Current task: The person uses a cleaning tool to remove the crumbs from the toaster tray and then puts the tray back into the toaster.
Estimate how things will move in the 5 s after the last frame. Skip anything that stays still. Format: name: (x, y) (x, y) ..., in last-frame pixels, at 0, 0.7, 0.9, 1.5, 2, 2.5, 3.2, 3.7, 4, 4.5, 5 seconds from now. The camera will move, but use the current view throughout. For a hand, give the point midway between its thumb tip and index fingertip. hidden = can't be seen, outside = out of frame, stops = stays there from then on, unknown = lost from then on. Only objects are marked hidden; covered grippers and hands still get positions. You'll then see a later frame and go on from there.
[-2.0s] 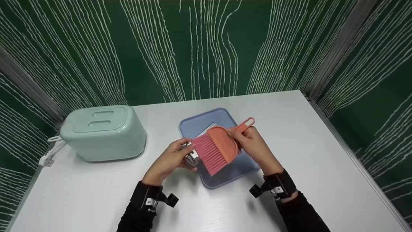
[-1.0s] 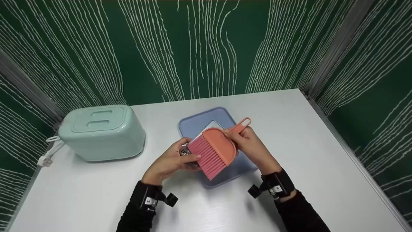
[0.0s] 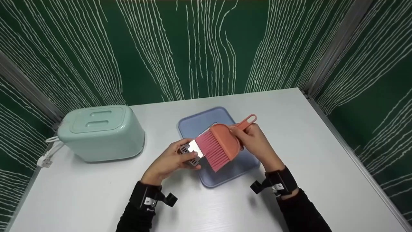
orange hand brush with pink bristles: (224, 142) (229, 137) (230, 137) (232, 135) (233, 134) (233, 134) (234, 133) (236, 133) (236, 134) (236, 133) (230, 133)
left hand: (207, 146) (200, 141) (198, 140) (197, 138) (198, 138) (199, 141) stops
right hand: (237, 128) (242, 125) (242, 124) (244, 122) (245, 121) (245, 121) (246, 121) (248, 121) (248, 122) (248, 120) (243, 119)

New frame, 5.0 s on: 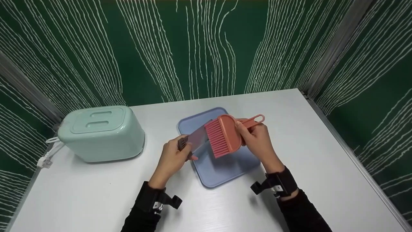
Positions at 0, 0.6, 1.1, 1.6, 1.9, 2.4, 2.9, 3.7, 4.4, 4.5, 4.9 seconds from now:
orange hand brush with pink bristles: (230, 133) (234, 131) (234, 132) (235, 131) (235, 132) (234, 134) (234, 136) (227, 141) (231, 137) stops
right hand: (243, 120) (247, 118) (248, 119) (248, 120) (247, 120) (246, 122) (246, 122) (237, 127) (242, 124) stops

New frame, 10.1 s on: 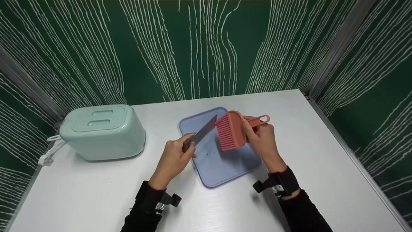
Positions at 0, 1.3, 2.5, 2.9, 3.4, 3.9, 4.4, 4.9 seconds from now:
orange hand brush with pink bristles: (236, 129) (238, 129) (237, 127) (236, 129) (240, 128) (244, 126) (259, 120) (272, 120)
right hand: (249, 117) (250, 118) (250, 117) (247, 119) (251, 117) (258, 115) (274, 111) (286, 113)

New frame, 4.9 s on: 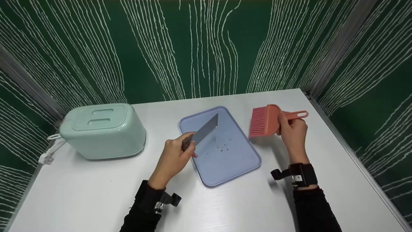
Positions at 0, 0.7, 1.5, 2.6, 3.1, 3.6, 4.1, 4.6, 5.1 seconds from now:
metal toaster crumb tray: (203, 131) (203, 131) (203, 130) (203, 130) (206, 130) (208, 129) (212, 130) (216, 132) (217, 131)
left hand: (204, 137) (203, 136) (203, 137) (205, 136) (205, 139) (208, 135) (213, 134) (219, 140) (222, 144)
right hand: (287, 112) (291, 121) (289, 129) (282, 123) (256, 127) (237, 132) (223, 141) (214, 144) (215, 144)

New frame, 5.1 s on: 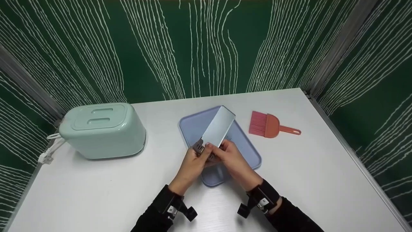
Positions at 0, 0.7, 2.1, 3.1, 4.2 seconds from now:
metal toaster crumb tray: (217, 130) (217, 128) (197, 134) (176, 134) (164, 143)
left hand: (222, 143) (218, 136) (172, 119) (136, 116) (134, 118)
right hand: (215, 144) (216, 141) (212, 151) (195, 140) (184, 142)

